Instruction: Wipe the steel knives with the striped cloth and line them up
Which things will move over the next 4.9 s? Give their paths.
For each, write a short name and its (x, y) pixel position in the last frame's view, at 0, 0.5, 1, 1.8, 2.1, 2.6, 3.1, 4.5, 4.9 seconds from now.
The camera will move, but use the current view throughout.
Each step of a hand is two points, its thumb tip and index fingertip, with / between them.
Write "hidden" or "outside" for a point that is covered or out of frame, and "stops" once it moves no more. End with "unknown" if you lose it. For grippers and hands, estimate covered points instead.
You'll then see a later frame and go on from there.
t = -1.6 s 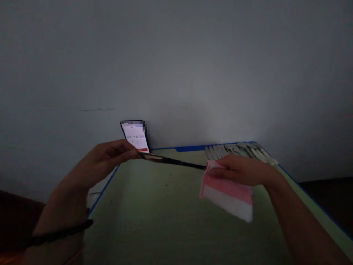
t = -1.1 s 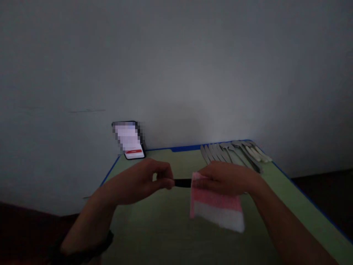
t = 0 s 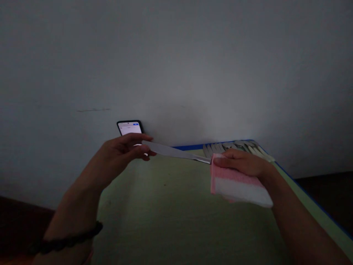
steel table knife: (185, 155) (197, 166) (197, 164) (190, 165) (185, 157) (167, 144) (174, 151) (181, 180) (176, 178)
pink and white striped cloth: (238, 184) (241, 189) (225, 188) (209, 190) (224, 183) (194, 178) (198, 203) (198, 212) (194, 211)
left hand: (150, 147)/(151, 142) (163, 161)/(162, 164) (179, 161)/(178, 160) (181, 165)/(181, 165) (143, 146)/(143, 144) (153, 137)/(158, 134) (163, 138)/(165, 136) (155, 165)/(156, 166) (152, 162)/(152, 163)
right hand: (215, 162)/(225, 177) (215, 172)/(229, 181) (205, 168)/(218, 180) (195, 168)/(204, 179) (209, 163)/(219, 172) (190, 160)/(193, 163) (199, 180)/(199, 187) (194, 194)/(198, 195) (191, 192)/(194, 192)

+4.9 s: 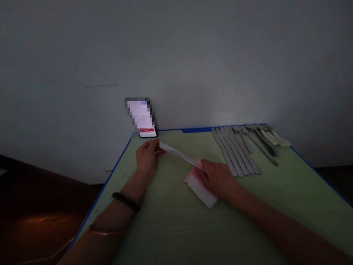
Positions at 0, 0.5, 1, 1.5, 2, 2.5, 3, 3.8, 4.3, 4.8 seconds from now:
steel table knife: (184, 157) (175, 153) (184, 156) (190, 159) (193, 161) (185, 162) (186, 162) (188, 163) (190, 162) (186, 158)
pink and white striped cloth: (201, 186) (201, 188) (202, 188) (202, 189) (202, 188) (193, 186) (182, 180) (226, 208) (211, 199) (206, 199)
left hand: (160, 141)/(160, 142) (149, 137)/(149, 139) (161, 140)/(159, 139) (171, 146)/(165, 145) (174, 149)/(173, 150) (177, 155)/(176, 157) (179, 156)/(178, 158) (163, 145)/(162, 146) (167, 143)/(169, 147) (179, 150)/(179, 153)
right hand: (198, 169)/(201, 171) (198, 170)/(201, 170) (200, 170)/(202, 170) (200, 169)/(201, 169) (199, 168)/(203, 171) (191, 168)/(194, 168) (179, 163)/(183, 163) (221, 183)/(217, 182) (208, 176)/(207, 176) (204, 175)/(204, 177)

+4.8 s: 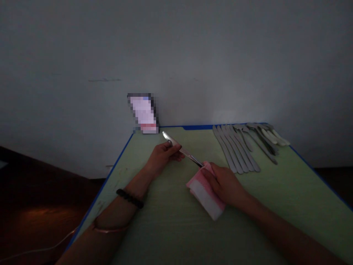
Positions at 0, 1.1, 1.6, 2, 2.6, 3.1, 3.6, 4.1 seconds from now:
steel table knife: (186, 154) (185, 158) (187, 158) (191, 162) (180, 154) (185, 157) (168, 145) (147, 143)
pink and white striped cloth: (206, 194) (208, 199) (208, 200) (208, 201) (208, 200) (206, 200) (206, 200) (196, 183)
left hand: (181, 146)/(180, 149) (180, 149)/(178, 160) (183, 150)/(181, 163) (186, 155)/(184, 169) (174, 143)/(169, 156) (180, 148)/(176, 162) (158, 134)/(154, 144) (137, 123)/(133, 137)
right hand: (205, 171)/(204, 174) (204, 179)/(203, 177) (204, 179)/(204, 177) (204, 179)/(204, 177) (203, 178)/(203, 174) (202, 177)/(203, 174) (204, 178)/(205, 179) (196, 163)/(197, 165)

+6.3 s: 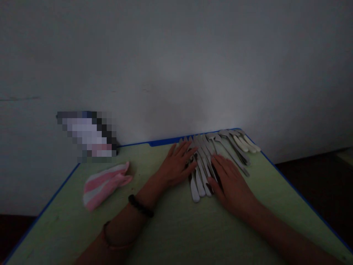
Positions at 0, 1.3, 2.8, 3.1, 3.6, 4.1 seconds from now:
long slim steel spoon: (232, 156) (230, 150) (235, 155) (240, 148) stops
left hand: (197, 165)/(198, 149) (218, 164)/(217, 146) (215, 146)/(213, 133) (217, 148)/(216, 135) (222, 147)/(220, 134) (224, 147)/(221, 133)
right hand: (210, 180)/(211, 160) (242, 160)/(238, 156) (247, 175)/(245, 174) (253, 161)/(252, 163) (246, 154)/(245, 154) (244, 155)/(242, 150)

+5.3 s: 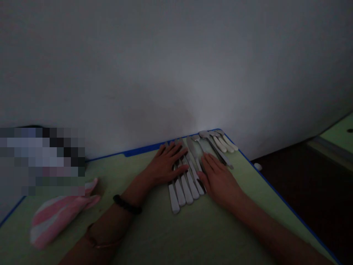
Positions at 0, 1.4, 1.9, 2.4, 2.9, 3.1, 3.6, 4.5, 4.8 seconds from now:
right hand: (199, 173)/(201, 158) (201, 176)/(199, 161) (230, 152)/(228, 143) (229, 151)/(228, 141) (221, 162)/(222, 156) (219, 170)/(227, 170) (222, 170)/(226, 172) (229, 162)/(230, 161) (228, 163)/(230, 159)

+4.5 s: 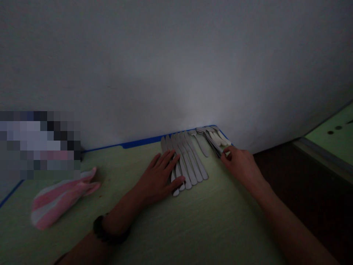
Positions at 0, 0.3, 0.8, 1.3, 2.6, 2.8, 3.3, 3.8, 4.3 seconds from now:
right hand: (223, 155)/(224, 154) (222, 155)/(224, 152) (218, 155)/(223, 155) stops

